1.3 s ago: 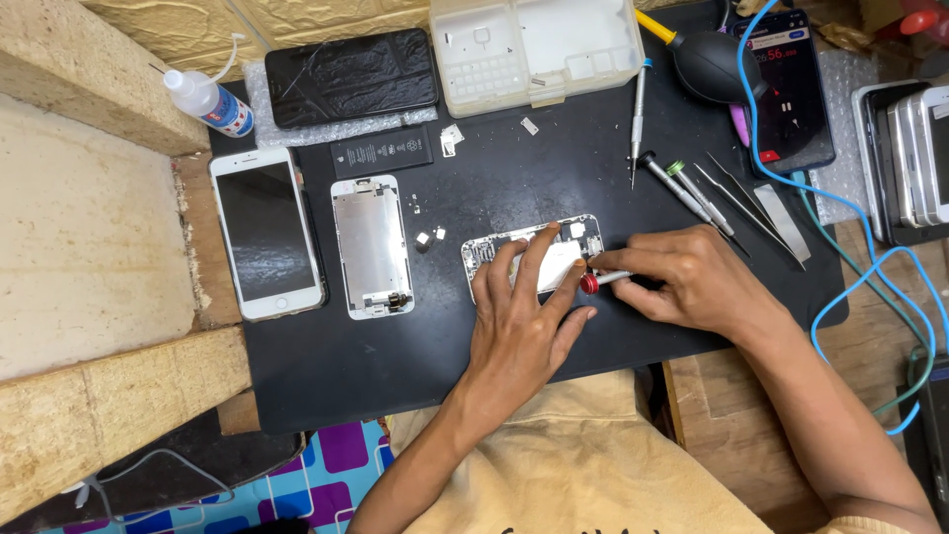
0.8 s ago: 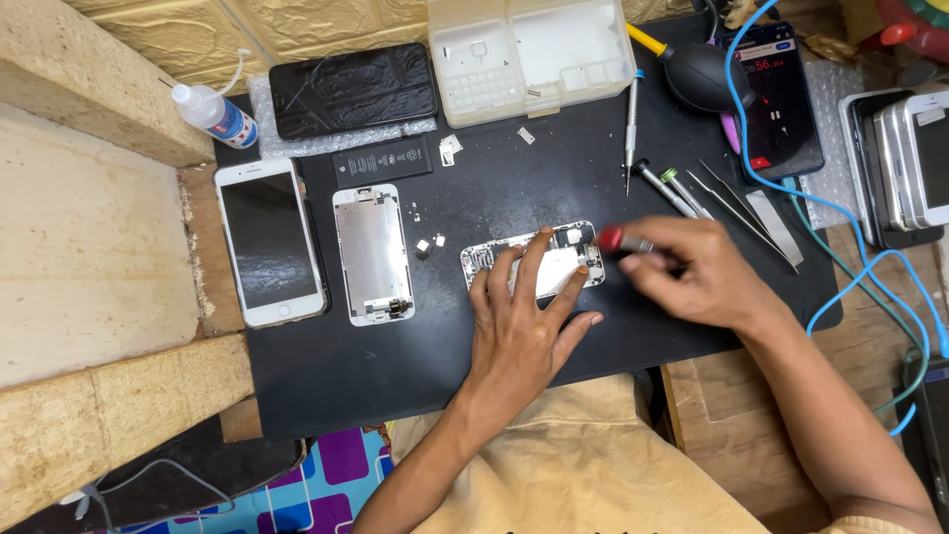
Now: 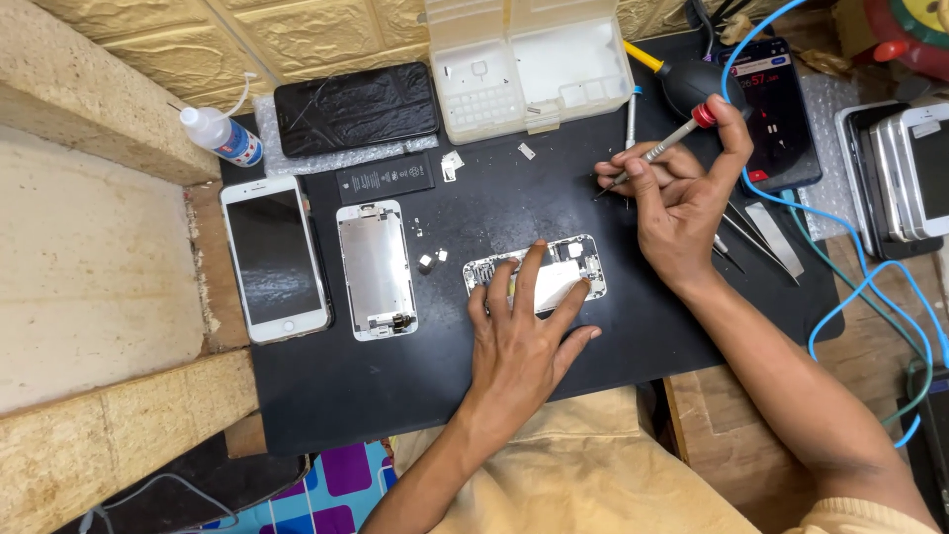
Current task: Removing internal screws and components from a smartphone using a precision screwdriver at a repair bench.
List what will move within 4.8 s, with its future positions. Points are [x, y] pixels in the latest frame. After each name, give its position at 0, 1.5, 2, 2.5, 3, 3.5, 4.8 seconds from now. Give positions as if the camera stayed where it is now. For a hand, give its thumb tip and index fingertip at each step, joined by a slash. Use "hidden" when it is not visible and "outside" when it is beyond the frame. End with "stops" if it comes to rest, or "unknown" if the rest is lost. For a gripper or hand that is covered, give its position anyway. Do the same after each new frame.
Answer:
red-capped precision screwdriver: [658, 148] [663, 150] [678, 238] [645, 260] [643, 262] [644, 268] [623, 294]
right hand: [633, 155]/[706, 106] [641, 157]/[711, 106] [649, 243]/[740, 198] [623, 270]/[682, 230] [623, 271]/[683, 234] [621, 277]/[678, 244] [608, 303]/[658, 288]

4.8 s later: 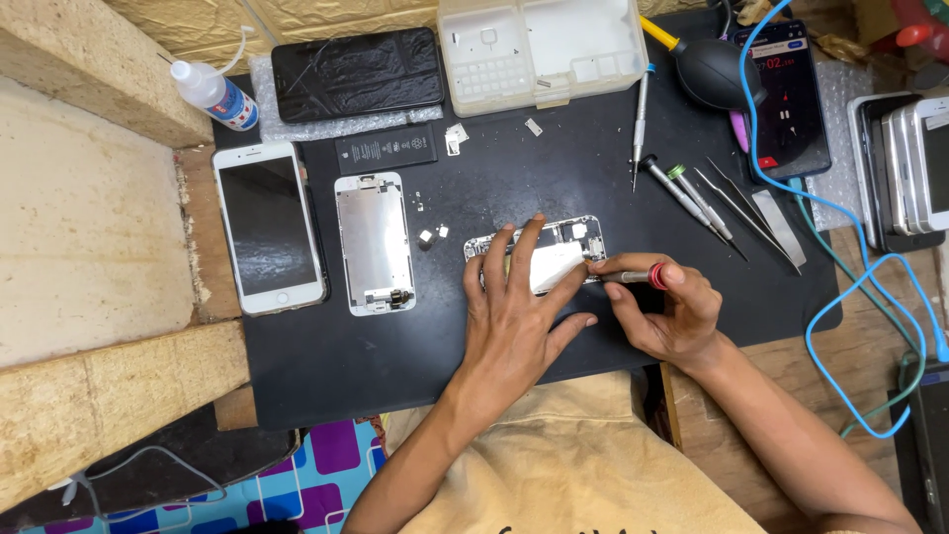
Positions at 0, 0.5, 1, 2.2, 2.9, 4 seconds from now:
red-capped precision screwdriver: [627, 276] [624, 283] [626, 277] [663, 269] [661, 123] [665, 119]
right hand: [610, 286]/[665, 269] [600, 287]/[646, 281] [609, 282]/[649, 267] [639, 278]/[696, 264] [639, 128]/[705, 89] [645, 122]/[722, 71]

